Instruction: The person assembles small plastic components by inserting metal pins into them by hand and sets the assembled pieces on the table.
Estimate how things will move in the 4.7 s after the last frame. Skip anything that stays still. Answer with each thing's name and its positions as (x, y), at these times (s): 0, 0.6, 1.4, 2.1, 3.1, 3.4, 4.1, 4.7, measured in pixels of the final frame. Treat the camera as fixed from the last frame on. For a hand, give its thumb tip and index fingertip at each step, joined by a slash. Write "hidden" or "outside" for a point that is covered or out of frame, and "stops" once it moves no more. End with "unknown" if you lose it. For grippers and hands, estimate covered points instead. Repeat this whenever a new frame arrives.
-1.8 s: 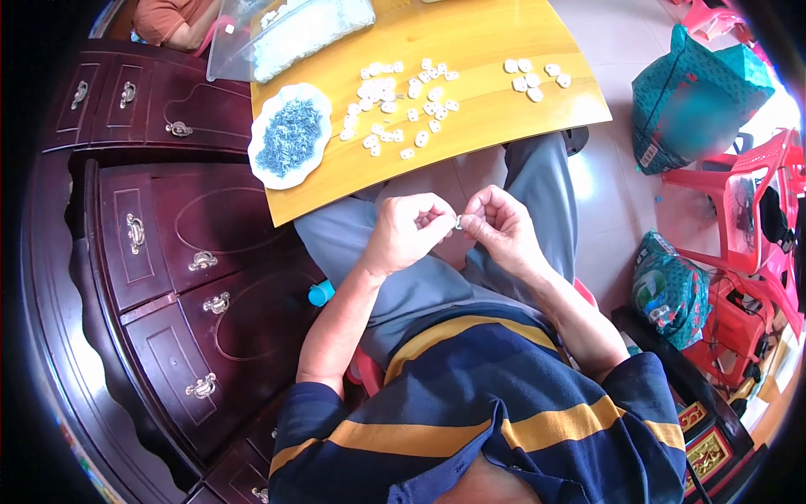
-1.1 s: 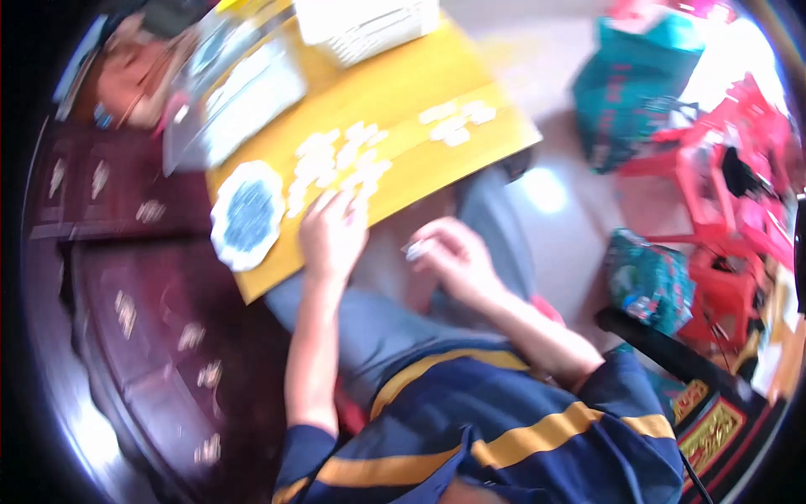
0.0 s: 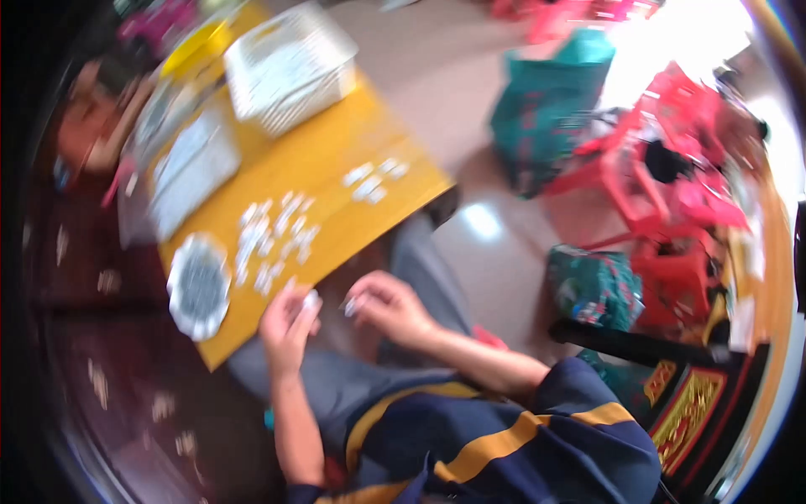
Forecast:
white oval plastic housing: (310, 300) (337, 306) (341, 306) (350, 308) (352, 311) stops
left hand: (313, 304)/(308, 291) (336, 310)/(333, 294) (343, 313)/(343, 295) (353, 315)/(354, 299) (367, 322)/(350, 293) (360, 318)/(353, 297) (359, 319)/(354, 298) (358, 312)/(355, 297)

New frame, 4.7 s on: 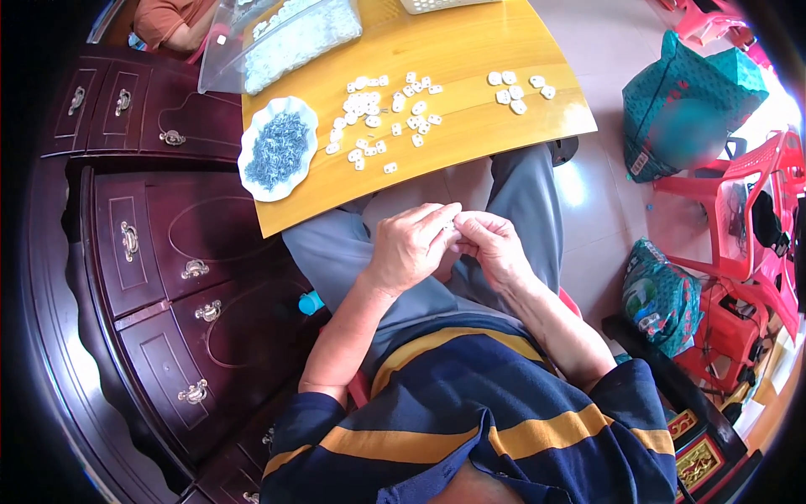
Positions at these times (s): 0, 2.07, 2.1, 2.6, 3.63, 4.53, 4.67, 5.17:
small white plastic insert: hidden (500, 163) (508, 155) (528, 115) stops
white oval plastic housing: (451, 227) (500, 162) (508, 154) (527, 113) stops
small white plastic insert: (435, 120) (435, 120) (435, 120) (435, 120) hidden (461, 205) (461, 218) (461, 221)
left hand: (454, 227)/(457, 209) (369, 149)/(368, 146) (364, 144)/(362, 141) (374, 133)/(374, 134) (363, 154)/(355, 154) (429, 199)/(435, 199) (445, 207)/(449, 205) (452, 212)/(450, 196)
right hand: (463, 218)/(451, 222) (512, 154)/(509, 166) (518, 145)/(516, 159) (533, 105)/(543, 114) (440, 119)/(450, 112) (472, 204)/(468, 198) (472, 215)/(464, 208) (466, 220)/(472, 211)

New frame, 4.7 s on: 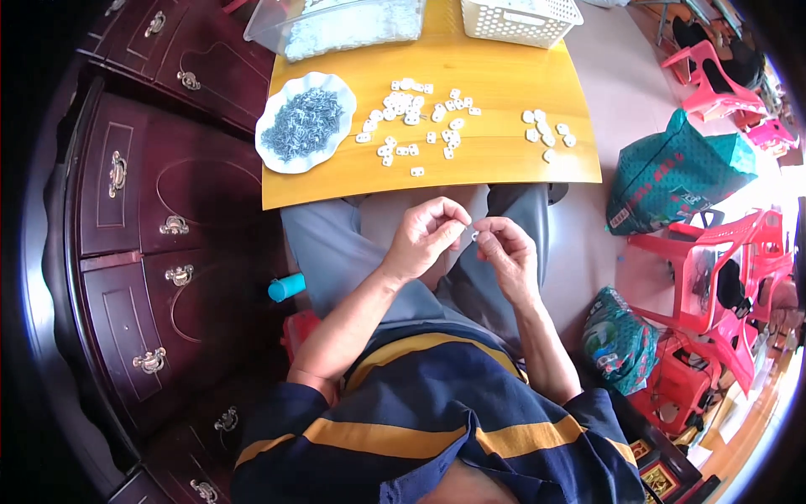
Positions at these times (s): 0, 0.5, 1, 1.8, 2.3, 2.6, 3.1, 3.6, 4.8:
small white plastic insert: (475, 236) (476, 239) (476, 239) (469, 233) (465, 229) (471, 224) (467, 213) (475, 206) (467, 221)
left hand: (461, 223)/(465, 222) (465, 228)/(467, 214) (465, 232)/(471, 217) (452, 227)/(462, 209) (448, 219)/(455, 208) (453, 214)/(463, 200) (446, 209)/(458, 191) (457, 201)/(466, 180) (451, 214)/(457, 194)
right hand: (482, 235)/(476, 228) (477, 239)/(483, 232) (475, 240)/(486, 239) (472, 235)/(479, 239) (473, 231)/(485, 238) (474, 228)/(488, 235) (467, 224)/(478, 222) (479, 214)/(479, 215) (468, 224)/(464, 222)

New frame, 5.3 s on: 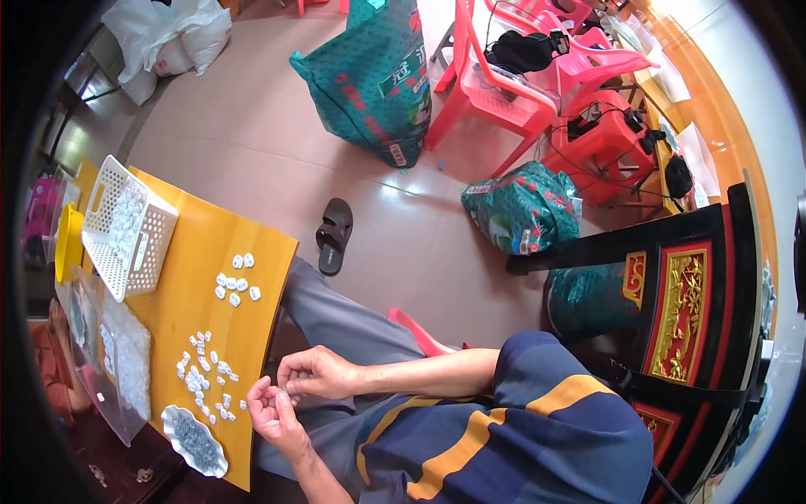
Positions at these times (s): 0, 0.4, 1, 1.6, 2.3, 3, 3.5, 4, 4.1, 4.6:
small white plastic insert: (282, 389) (279, 389) (292, 359) (290, 361) (290, 373) (292, 362) (295, 369) (295, 387) stops
small metal pin: hidden hidden (287, 359) (285, 361) (285, 373) (288, 360) (290, 368) (291, 387) stops
white oval plastic housing: (223, 368) hidden hidden hidden (249, 374) (300, 389) (322, 385) hidden hidden hidden
left hand: (281, 392)/(265, 378) (275, 391)/(256, 373) (215, 357)/(207, 351) (215, 352)/(212, 351) (242, 372)/(242, 367) (300, 393)/(295, 382) (323, 388)/(320, 389) (286, 402)/(284, 402) (282, 403)/(279, 402) (284, 400)/(282, 394)
right hand: (287, 389)/(287, 387) (282, 383)/(280, 378) (294, 356)/(291, 354) (293, 357)/(290, 355) (292, 370)/(291, 369) (296, 360)/(293, 357) (297, 366)/(295, 363) (298, 382)/(295, 379) stops

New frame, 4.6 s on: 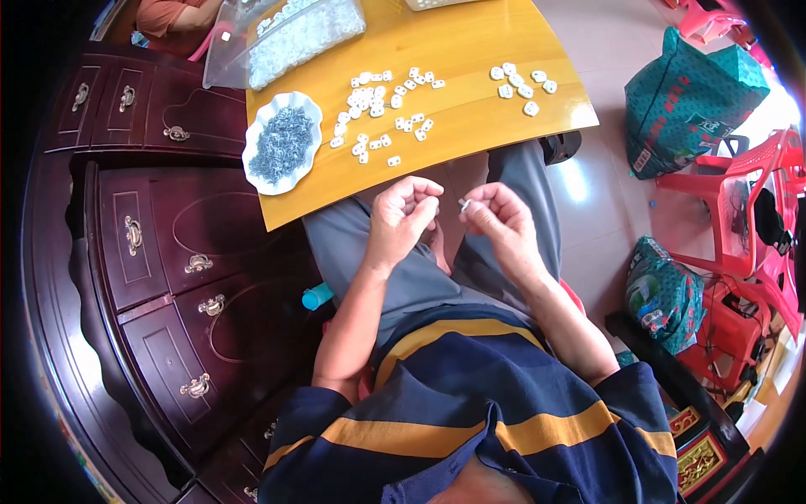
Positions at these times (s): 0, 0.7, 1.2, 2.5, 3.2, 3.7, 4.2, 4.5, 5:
small white plastic insert: (463, 205) (523, 175) (533, 206) (509, 205) (538, 177) (532, 170) (525, 175) (507, 185) (480, 207)
small metal pin: (460, 202) (521, 169) hidden hidden (538, 170) (532, 162) (524, 170) (506, 180) (477, 201)
white oval plastic housing: hidden hidden hidden hidden hidden hidden (489, 242) (518, 253) (465, 239)
left hand: (434, 201)/(439, 194) (434, 203)/(435, 204) (472, 180)/(474, 182) (545, 237)/(546, 242) (498, 215)/(504, 215) (486, 233)/(490, 226) (484, 243)/(489, 233) (512, 260)/(517, 243) (461, 237)/(463, 227)
right hand: (476, 203)/(472, 200) (528, 175)/(526, 170) (539, 209)/(540, 205) (515, 209)/(520, 202) (545, 177)/(544, 175) (542, 173)/(541, 169) (529, 177)/(525, 173) (514, 187)/(507, 180) (487, 207)/(485, 200)

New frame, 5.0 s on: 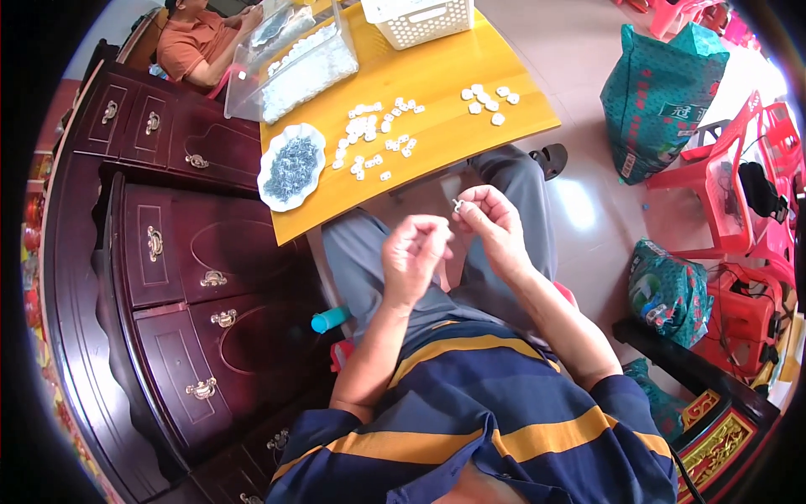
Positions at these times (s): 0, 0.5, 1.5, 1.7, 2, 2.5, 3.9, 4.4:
small white plastic insert: (458, 205) (438, 227) (441, 225) (443, 223) stops
small metal pin: (455, 200) (433, 224) (437, 221) hidden hidden hidden hidden hidden
white oval plastic housing: (447, 234) (422, 219) (433, 216) (437, 215) (442, 218) (442, 216) (448, 206) (445, 211)
left hand: (443, 232)/(444, 224) (418, 220)/(419, 208) (430, 215)/(431, 205) (431, 215)/(432, 208) (435, 217)/(437, 211) (453, 234)/(445, 201) (448, 221)/(447, 228) (446, 221)/(443, 229)
right hand: (464, 205)/(462, 200) (444, 227)/(442, 223) (447, 225)/(445, 221) (448, 223)/(446, 220) (449, 222)/(446, 219) (451, 215)/(445, 221) (459, 205)/(449, 211) (455, 209)/(447, 214)

